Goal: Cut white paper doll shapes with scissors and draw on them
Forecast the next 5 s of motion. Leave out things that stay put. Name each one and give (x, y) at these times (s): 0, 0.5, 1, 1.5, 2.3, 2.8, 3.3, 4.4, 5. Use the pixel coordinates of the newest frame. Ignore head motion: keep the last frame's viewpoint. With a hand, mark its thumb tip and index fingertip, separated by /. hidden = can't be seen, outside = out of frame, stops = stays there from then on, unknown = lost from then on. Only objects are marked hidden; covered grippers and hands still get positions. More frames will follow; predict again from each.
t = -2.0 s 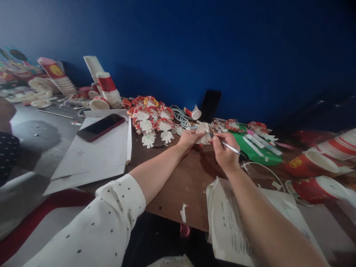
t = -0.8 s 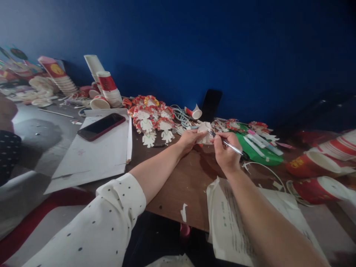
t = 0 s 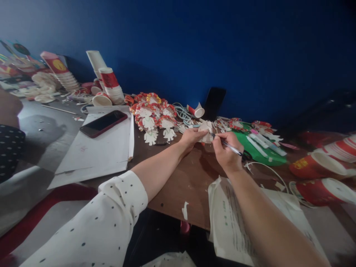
white pen with black tip: (230, 147) (228, 148) (230, 148) (206, 154) stops
right hand: (217, 136)/(216, 136) (215, 138)/(214, 138) (217, 138)/(216, 137) (212, 148)/(209, 144) (210, 137)/(211, 132) (208, 139)/(210, 134) (207, 139)/(212, 135) (208, 138)/(210, 136) (213, 135)/(213, 136)

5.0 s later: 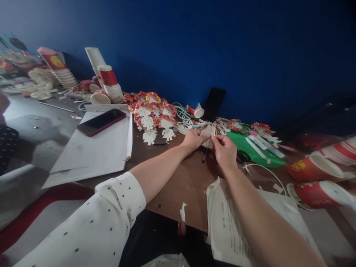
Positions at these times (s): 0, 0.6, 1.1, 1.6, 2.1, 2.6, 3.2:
right hand: (212, 136)/(212, 137) (215, 137)/(215, 138) (217, 137)/(217, 138) (217, 137)/(217, 138) (216, 137)/(217, 138) (213, 138)/(213, 140) (220, 145)/(222, 146)

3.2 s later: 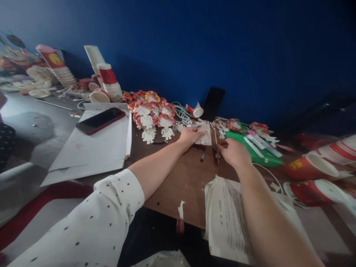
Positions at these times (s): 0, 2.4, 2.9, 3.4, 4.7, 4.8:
white pen with black tip: (202, 154) (218, 143) (217, 144) (217, 144) (224, 146) (224, 146)
right hand: (219, 144)/(220, 144) (204, 139)/(213, 136) (204, 139)/(213, 136) (205, 138)/(212, 136) (213, 136)/(215, 136) (213, 136)/(215, 137)

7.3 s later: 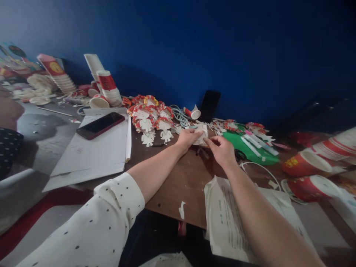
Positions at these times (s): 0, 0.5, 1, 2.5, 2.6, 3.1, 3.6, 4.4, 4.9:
white paper doll template: (201, 133) (209, 132) (213, 131) (228, 144) (228, 144) (228, 144) hidden hidden hidden
white paper cup piece: (201, 139) (204, 138) hidden (208, 134) (207, 133) (208, 132) (206, 127) (207, 129) (208, 130)
black-handled scissors: (240, 155) (240, 155) hidden (236, 154) (236, 153) (259, 150) (230, 141) (221, 147) (221, 149)
right hand: (206, 137)/(208, 141) (211, 137)/(211, 142) (218, 135)/(218, 137) (239, 159)/(237, 154) (239, 159)/(236, 154) (257, 156)/(259, 152) (223, 138)/(223, 135) (213, 146)/(209, 144) (212, 148)/(210, 147)

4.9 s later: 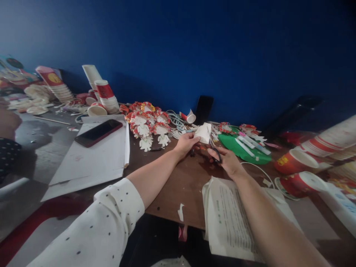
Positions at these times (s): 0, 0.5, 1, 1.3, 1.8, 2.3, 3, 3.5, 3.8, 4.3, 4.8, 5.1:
right hand: (208, 150)/(206, 150) (207, 150)/(205, 147) (210, 147)/(209, 142) (209, 147)/(210, 142) (202, 152)/(202, 150) (205, 151)/(203, 153) (205, 151)/(202, 152) (205, 151)/(203, 151) (206, 151)/(204, 153) (205, 150)/(203, 155) (204, 151)/(206, 158) (204, 152)/(202, 153)

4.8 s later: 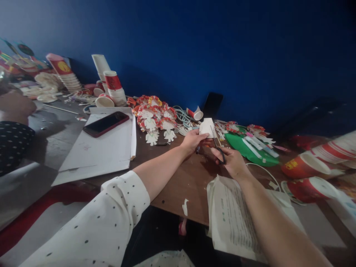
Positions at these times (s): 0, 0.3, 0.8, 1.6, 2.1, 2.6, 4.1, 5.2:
white paper cup piece: (207, 128) (208, 129) (208, 130) (208, 130) (209, 131) (209, 131) (210, 132) (211, 136)
right hand: (211, 149)/(212, 157) (212, 150)/(208, 150) (212, 149)/(209, 151) (212, 150)/(211, 156) (213, 150)/(214, 158) (212, 150)/(212, 156) (212, 151)/(214, 158) (215, 149)/(216, 155)

